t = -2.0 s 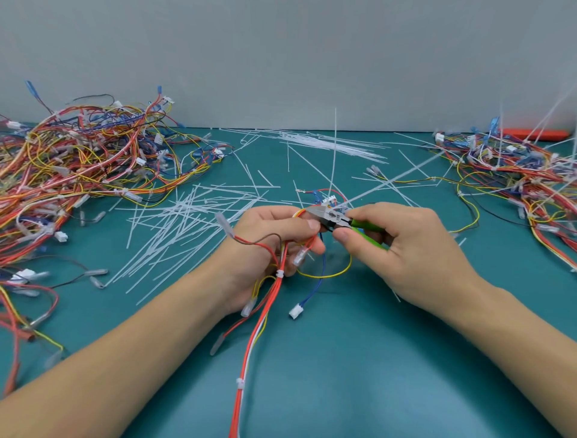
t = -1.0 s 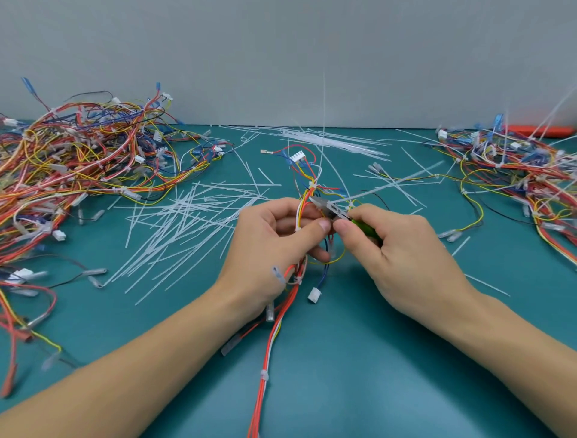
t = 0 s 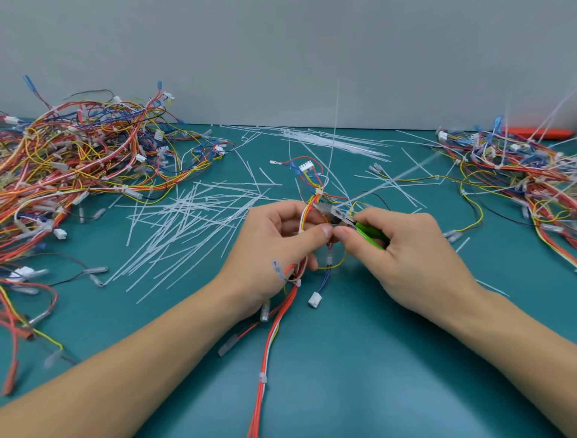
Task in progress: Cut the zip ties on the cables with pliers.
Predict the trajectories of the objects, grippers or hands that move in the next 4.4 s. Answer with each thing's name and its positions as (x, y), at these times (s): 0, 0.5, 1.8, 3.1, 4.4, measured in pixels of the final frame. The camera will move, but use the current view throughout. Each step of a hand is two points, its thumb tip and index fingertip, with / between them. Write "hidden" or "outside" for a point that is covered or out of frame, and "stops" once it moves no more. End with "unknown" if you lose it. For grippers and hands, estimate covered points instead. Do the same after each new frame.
left hand: (329, 231)/(323, 231) (323, 224)/(319, 223) (332, 229)/(324, 227) (323, 229)/(325, 231) (324, 227)/(335, 222)
right hand: (342, 226)/(361, 244) (348, 226)/(346, 224) (337, 227)/(345, 242) (347, 226)/(342, 210) (340, 228)/(350, 244)

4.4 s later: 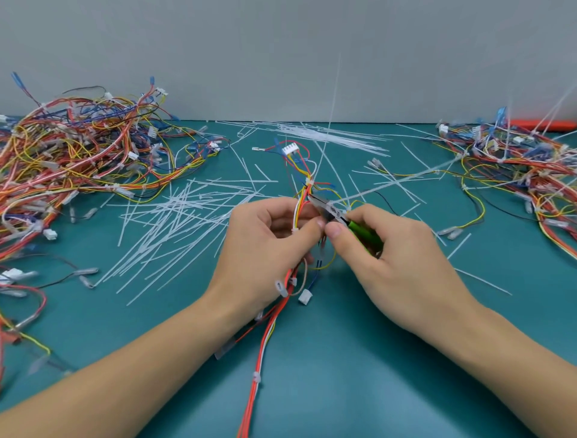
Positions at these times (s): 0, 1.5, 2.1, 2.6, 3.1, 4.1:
green-handled cutting pliers: (350, 224) (354, 195) (386, 196) (388, 194) (454, 180) (405, 189)
red and yellow wire harness: (291, 282) (291, 279) (293, 291) (290, 279) (326, 289) (292, 304)
left hand: (319, 224)/(329, 220) (318, 216)/(315, 222) (329, 237)/(333, 229) (323, 217)/(326, 219) (278, 200)/(285, 200) (317, 220)/(330, 219)
right hand: (335, 226)/(346, 243) (352, 201)/(358, 233) (358, 215)/(367, 207) (358, 213)/(365, 204) (419, 181)/(427, 171) (374, 204)/(372, 193)

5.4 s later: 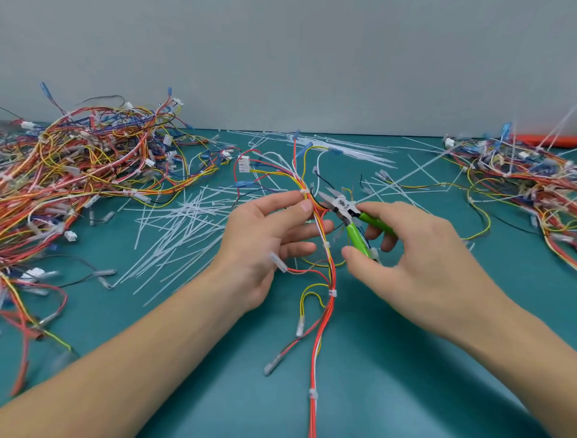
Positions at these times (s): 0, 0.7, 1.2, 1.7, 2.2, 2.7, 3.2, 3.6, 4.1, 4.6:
green-handled cutting pliers: (355, 221) (343, 226) (341, 223) (343, 224) (346, 218) (350, 223) (346, 221) (346, 223) (351, 224) (353, 225)
red and yellow wire harness: (333, 293) (332, 309) (334, 305) (332, 307) (299, 309) (285, 308) (285, 309) (286, 309) (298, 312) (296, 315)
left hand: (312, 205)/(310, 198) (326, 219)/(324, 210) (321, 215)/(319, 208) (322, 216)/(320, 208) (316, 214)/(325, 207) (317, 219)/(325, 213) (313, 220)/(319, 213) (314, 216)/(320, 214) (322, 219)/(330, 222) (324, 225)/(329, 225)
right hand: (346, 252)/(344, 210) (333, 256)/(340, 217) (330, 253)/(332, 219) (330, 253)/(334, 215) (347, 245)/(344, 200) (354, 245)/(349, 202) (349, 243)/(354, 202) (349, 240)/(347, 222) (352, 237)/(342, 225) (350, 236)/(345, 216)

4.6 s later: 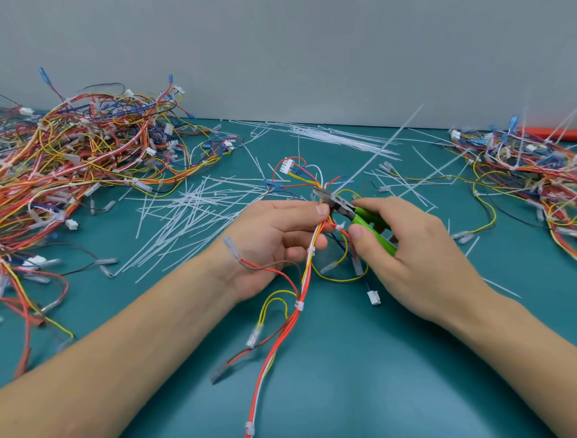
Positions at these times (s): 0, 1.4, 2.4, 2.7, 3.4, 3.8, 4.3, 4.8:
red and yellow wire harness: (298, 305) (290, 311) stops
left hand: (329, 215)/(333, 216) (330, 221)/(336, 222) (330, 221)/(328, 222) (328, 223)/(328, 226) stops
right hand: (354, 227)/(349, 207) (360, 224)/(358, 203) (353, 227)/(354, 199) (353, 227)/(353, 206) (346, 224)/(352, 208) (349, 229)/(350, 214) (353, 224)/(358, 232) (351, 228)/(348, 210)

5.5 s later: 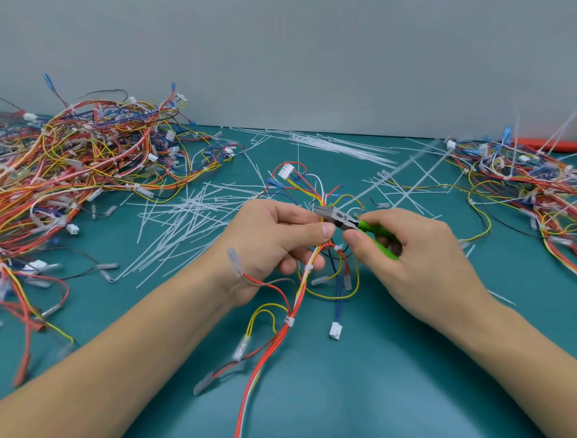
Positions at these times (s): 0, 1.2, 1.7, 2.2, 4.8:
green-handled cutting pliers: (360, 227) (360, 228) (359, 230) (359, 231) (449, 187)
red and yellow wire harness: (289, 321) (291, 322) (290, 324) (289, 323) (237, 212)
left hand: (332, 232)/(328, 233) (332, 235)/(331, 235) (335, 236)/(331, 239) (331, 238)/(326, 237) (175, 135)/(238, 146)
right hand: (355, 231)/(356, 234) (355, 236)/(352, 225) (355, 239)/(348, 221) (353, 238)/(362, 247) (419, 198)/(418, 189)

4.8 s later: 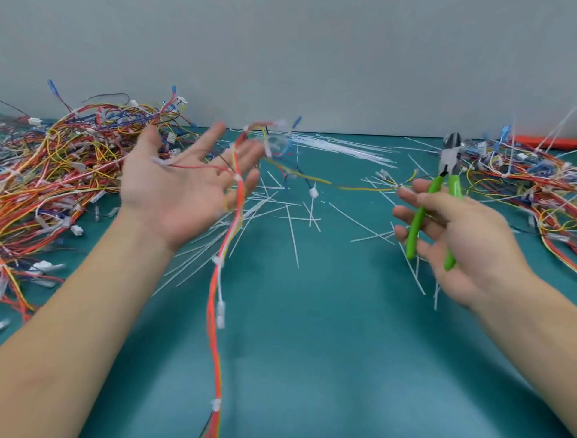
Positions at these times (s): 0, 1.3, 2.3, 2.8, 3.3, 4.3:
green-handled cutting pliers: (444, 185) (436, 188) (379, 199) (412, 188) (405, 193) (388, 227)
red and yellow wire harness: (236, 212) (232, 171) (243, 202) stops
left hand: (175, 138)/(236, 148) (219, 174)/(235, 168) (328, 221)/(321, 209) (309, 204)/(315, 216) (312, 212)/(322, 213) (323, 220)/(333, 220)
right hand: (415, 196)/(414, 187) (409, 204)/(403, 196) (362, 227)/(351, 213) (390, 203)/(385, 187) (400, 194)/(387, 207) (381, 239)/(367, 228)

